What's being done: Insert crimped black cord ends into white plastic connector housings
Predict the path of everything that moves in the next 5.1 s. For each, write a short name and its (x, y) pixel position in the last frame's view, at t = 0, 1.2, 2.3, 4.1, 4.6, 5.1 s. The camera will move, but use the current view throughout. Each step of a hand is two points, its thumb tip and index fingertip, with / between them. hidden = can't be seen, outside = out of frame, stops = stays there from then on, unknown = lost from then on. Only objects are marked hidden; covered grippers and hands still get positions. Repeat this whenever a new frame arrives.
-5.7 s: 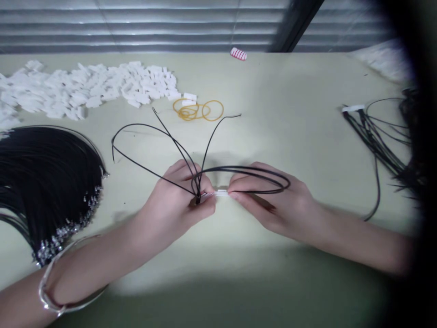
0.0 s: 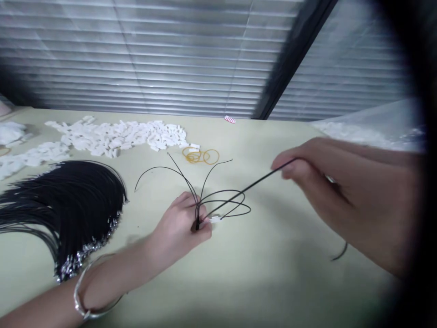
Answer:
small bunch of black crimped cords: (199, 207) (198, 210) (199, 213) (201, 214) (204, 219) (200, 217)
white plastic connector housing: (215, 220) (217, 221) (217, 221) (218, 224) stops
left hand: (206, 221)/(205, 226) (208, 222)/(204, 229) (209, 223)/(204, 231) (212, 222)/(213, 226) (213, 222)/(213, 231) (209, 224)/(205, 233)

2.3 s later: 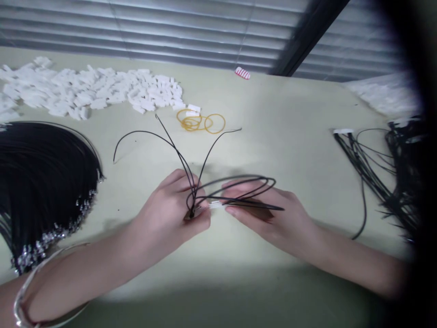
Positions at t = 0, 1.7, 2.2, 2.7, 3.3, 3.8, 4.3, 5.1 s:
small bunch of black crimped cords: (194, 195) (196, 198) (201, 204) (194, 204) (196, 199) (196, 199) (194, 200) (198, 199)
white plastic connector housing: (216, 206) (219, 211) (219, 215) stops
left hand: (206, 207)/(200, 217) (210, 208)/(212, 212) (212, 208)/(211, 218) (207, 210)/(201, 219) (211, 209)/(206, 217) (210, 208)/(204, 217) stops
right hand: (236, 211)/(226, 195) (250, 207)/(236, 203) unknown

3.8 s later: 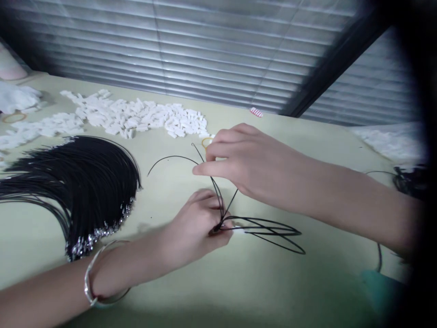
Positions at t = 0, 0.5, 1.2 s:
right hand: (222, 167)/(212, 180) (223, 149)/(214, 159) (228, 183)/(211, 188)

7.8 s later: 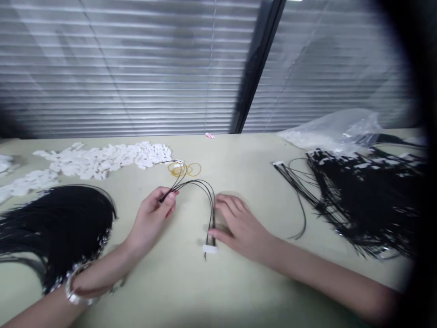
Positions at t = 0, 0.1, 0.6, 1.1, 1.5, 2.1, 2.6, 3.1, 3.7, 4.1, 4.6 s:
small bunch of black crimped cords: (193, 181) (195, 186) (149, 164) (197, 190) (225, 220) (211, 196) (135, 169) (184, 188) (202, 202) (163, 207) (169, 226)
white plastic connector housing: (210, 249) (189, 259) (211, 212) hidden hidden hidden hidden hidden (167, 252) (184, 244) (200, 260)
left hand: (175, 193)/(176, 197) (172, 191)/(174, 202) (111, 201)/(127, 207) (163, 219)/(163, 230) (204, 269)/(195, 264) (165, 241)/(175, 238) (111, 190)/(119, 192) (151, 211)/(155, 213) (177, 237)/(185, 224) (170, 236)/(173, 217) (180, 247)/(188, 234)
right hand: (213, 232)/(217, 212) (201, 240)/(211, 218) (207, 243)/(196, 232) (249, 181)/(231, 185) (258, 174)/(254, 180) (269, 161)/(261, 168) (411, 154)/(403, 143) (226, 208)/(220, 203) (239, 198)/(227, 190) (240, 194)/(235, 191) (198, 258)/(200, 245)

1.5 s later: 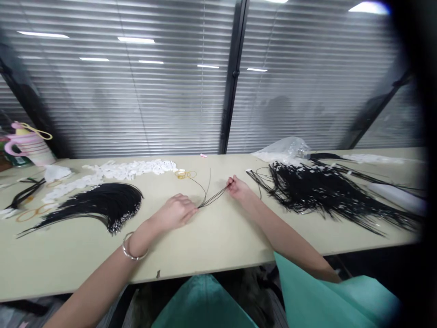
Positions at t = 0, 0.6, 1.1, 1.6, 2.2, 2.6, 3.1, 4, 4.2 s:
small bunch of black crimped cords: (212, 199) (202, 179) (165, 161) (187, 175) (197, 179) (178, 177) (180, 187) (207, 171) (205, 174)
white plastic connector housing: hidden hidden hidden hidden (177, 207) (187, 198) (196, 206) (214, 184) (208, 186)
left hand: (198, 211)/(193, 214) (178, 193)/(183, 195) (154, 170)/(155, 173) (171, 181)/(172, 186) (184, 195)/(188, 195) (181, 189)/(182, 186) (186, 194)/(189, 193) (136, 173)/(125, 166) (163, 177)/(163, 174)
right hand: (234, 175)/(231, 178) (235, 163)/(232, 167) (280, 151)/(277, 147) (212, 191)/(208, 188) (217, 179)/(212, 178) (221, 183)/(218, 182) (195, 203)/(196, 204) (212, 184)/(214, 185) (208, 187)/(209, 187)

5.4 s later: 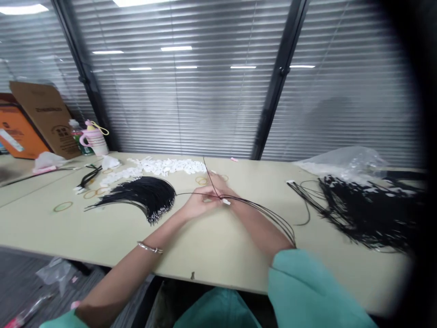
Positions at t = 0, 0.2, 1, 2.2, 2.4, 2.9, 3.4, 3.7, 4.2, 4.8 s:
small bunch of black crimped cords: (229, 197) (226, 191) (209, 178) (210, 183) (218, 192) (221, 201) stops
white plastic connector housing: (226, 201) (224, 197) (213, 193) (218, 197) (222, 207) (224, 214) stops
white plastic connector housing: hidden hidden (234, 182) (269, 183) (243, 204) (230, 213) stops
yellow rubber band: hidden hidden (225, 177) (266, 204) stops
left hand: (224, 202)/(223, 198) (224, 199)/(221, 194) (213, 194)/(207, 191) (219, 198)/(214, 194) (223, 207)/(217, 205) (222, 214)/(220, 210) stops

